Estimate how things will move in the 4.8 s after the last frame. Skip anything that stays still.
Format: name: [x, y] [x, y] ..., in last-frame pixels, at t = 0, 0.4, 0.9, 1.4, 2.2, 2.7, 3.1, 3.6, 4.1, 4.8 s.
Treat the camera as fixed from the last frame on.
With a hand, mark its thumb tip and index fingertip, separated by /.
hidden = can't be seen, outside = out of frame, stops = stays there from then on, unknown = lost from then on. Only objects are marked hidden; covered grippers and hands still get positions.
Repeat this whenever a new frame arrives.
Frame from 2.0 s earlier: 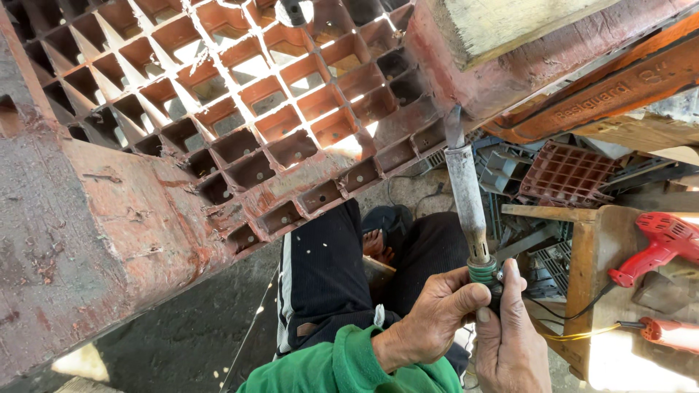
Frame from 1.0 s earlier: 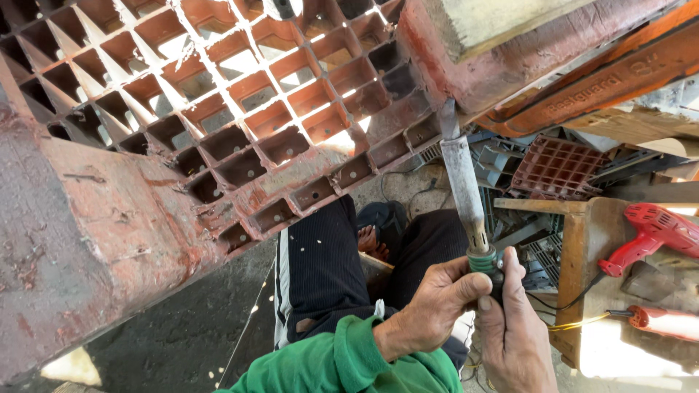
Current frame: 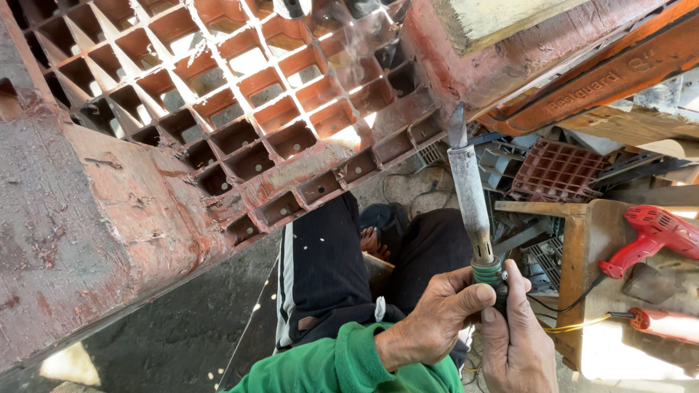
soldering iron with green handle: [475, 218] [477, 215] [488, 210] [490, 203] [485, 210] [482, 223] [483, 218] [480, 215] [478, 210] [476, 209]
left hand: [484, 288]/[509, 277] [484, 286]/[506, 279] [492, 284]/[512, 280] [498, 278]/[516, 273] [502, 278]/[516, 271] [500, 289]/[519, 274] [497, 288]/[514, 275] [495, 282]/[509, 267] [480, 261]/[483, 244] [430, 157]/[395, 92]
right hand: [489, 310]/[515, 265] [490, 307]/[519, 263] [496, 303]/[527, 260] [503, 295]/[532, 252] [505, 297]/[532, 253] [499, 306]/[519, 264] [499, 305]/[519, 263] [496, 296]/[516, 253] [490, 280]/[511, 244] [483, 266]/[496, 237]

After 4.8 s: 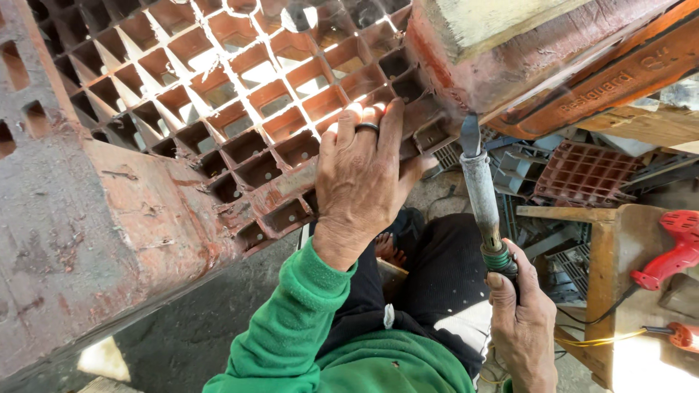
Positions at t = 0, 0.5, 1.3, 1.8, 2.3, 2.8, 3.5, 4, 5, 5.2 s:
soldering iron with green handle: [486, 214] [493, 209] [498, 208] [498, 205] [501, 207] [502, 215] [504, 206] [515, 202] stops
left hand: [433, 164]/[394, 102] [431, 167]/[397, 97] [444, 184]/[418, 143] [528, 271]/[533, 252] [532, 257]/[541, 252] [539, 271]/[545, 265] [542, 258]/[552, 254] [551, 252]/[559, 250] stops
right hand: [494, 273]/[508, 242] [507, 263]/[524, 233] [517, 259]/[532, 229] [520, 260]/[531, 230] [523, 258]/[536, 228] [522, 272]/[540, 241] [534, 260]/[547, 232] [542, 255]/[557, 227] stops

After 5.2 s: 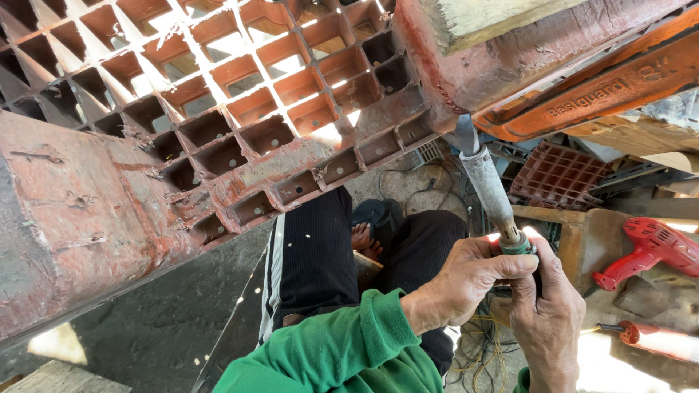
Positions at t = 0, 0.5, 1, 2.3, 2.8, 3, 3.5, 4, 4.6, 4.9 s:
soldering iron with green handle: [496, 203] [498, 206] [500, 207] [425, 218] [417, 214] [416, 214] [427, 212] [435, 213] stops
left hand: [525, 261]/[531, 261] [524, 262]/[533, 257] [525, 262]/[533, 258] [444, 285]/[445, 250] [429, 274]/[430, 247] [427, 272]/[429, 243] [340, 114]/[345, 105] outside [373, 16]/[372, 18] [360, 62]/[369, 59]
right hand: [515, 262]/[533, 232] [516, 264]/[533, 234] [519, 263]/[535, 234] [432, 278]/[421, 255] [425, 275]/[407, 249] [419, 273]/[398, 251] [425, 270]/[397, 251] [431, 273]/[401, 253] [433, 272]/[400, 255] [429, 272]/[398, 262]

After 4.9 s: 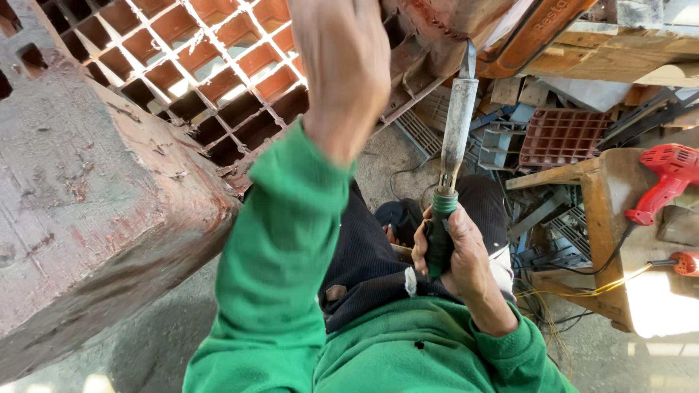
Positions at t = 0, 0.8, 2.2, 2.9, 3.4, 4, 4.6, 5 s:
soldering iron with green handle: [452, 157] [494, 154] [491, 149] [461, 145] [459, 141] [457, 143] [458, 147] [461, 147]
left hand: [366, 10]/[372, 9] [497, 225]/[498, 196] [491, 202]/[504, 188] [448, 191]/[472, 185] [446, 191]/[469, 183] [439, 188]/[467, 180] [443, 193]/[471, 186] [446, 194]/[473, 186]
right hand: [462, 209]/[429, 213] [518, 206]/[483, 202] [510, 226]/[484, 206] [465, 222]/[458, 198] [461, 215]/[456, 192] [456, 220]/[457, 195] [458, 225]/[459, 198] [462, 226]/[461, 199]

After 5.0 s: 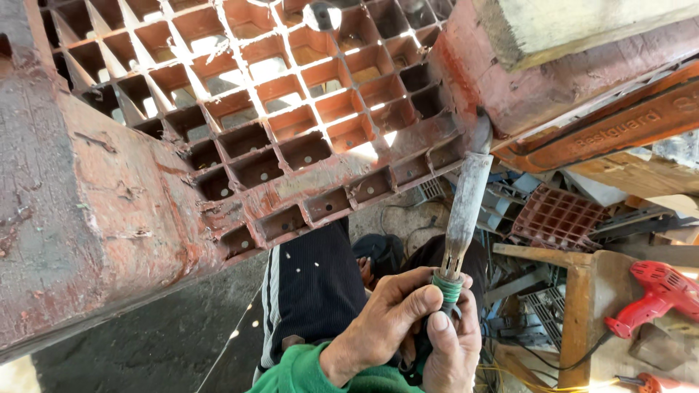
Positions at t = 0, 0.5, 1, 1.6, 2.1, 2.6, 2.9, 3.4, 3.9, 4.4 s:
soldering iron with green handle: [459, 234] [455, 226] [450, 222] [455, 220] [457, 214] [446, 208] [449, 208] [448, 214] [455, 219] [463, 234]
left hand: [435, 288]/[463, 280] [435, 282]/[462, 274] [430, 275]/[457, 269] [434, 275]/[461, 269] [436, 273]/[463, 265] [428, 257]/[454, 251] [427, 262]/[455, 257] [425, 271]/[452, 264] [432, 280]/[458, 271] [447, 291]/[470, 281]
right hand: [441, 314]/[445, 279] [443, 307]/[442, 275] [435, 299]/[441, 269] [439, 300]/[445, 271] [443, 300]/[443, 266] [433, 286]/[436, 262] [434, 293]/[437, 265] [432, 297]/[437, 268] [440, 302]/[436, 269] [452, 317]/[449, 283]

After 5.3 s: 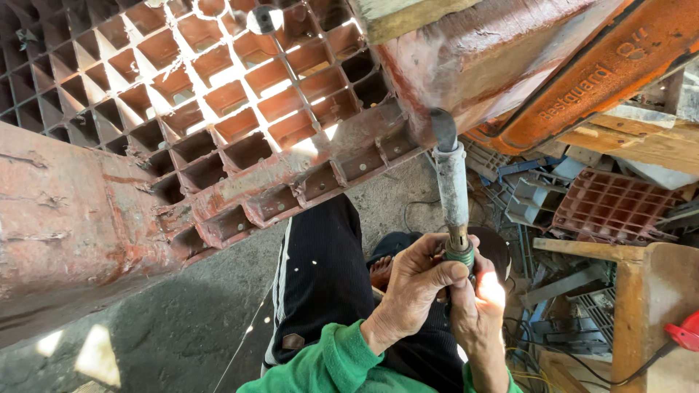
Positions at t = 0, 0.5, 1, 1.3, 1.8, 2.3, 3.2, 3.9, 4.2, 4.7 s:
soldering iron with green handle: [455, 212] [442, 206] [441, 206] [442, 208] [453, 204] [457, 203] [450, 212] [460, 207] [457, 208] [434, 215]
left hand: [460, 269]/[468, 244] [453, 256]/[450, 231] [451, 253]/[445, 230] [451, 252]/[444, 232] [460, 252]/[452, 233] [468, 248]/[458, 232] [466, 258]/[457, 241] [472, 253]/[462, 238] [469, 253]/[461, 238] [455, 262]/[447, 245]
right hand: [460, 273]/[461, 250] [447, 258]/[437, 246] [447, 259]/[431, 242] [447, 260]/[431, 243] [456, 257]/[433, 240] [464, 268]/[434, 243] [459, 273]/[431, 251] [464, 269]/[437, 246] [465, 268]/[432, 246] [449, 272]/[421, 249]

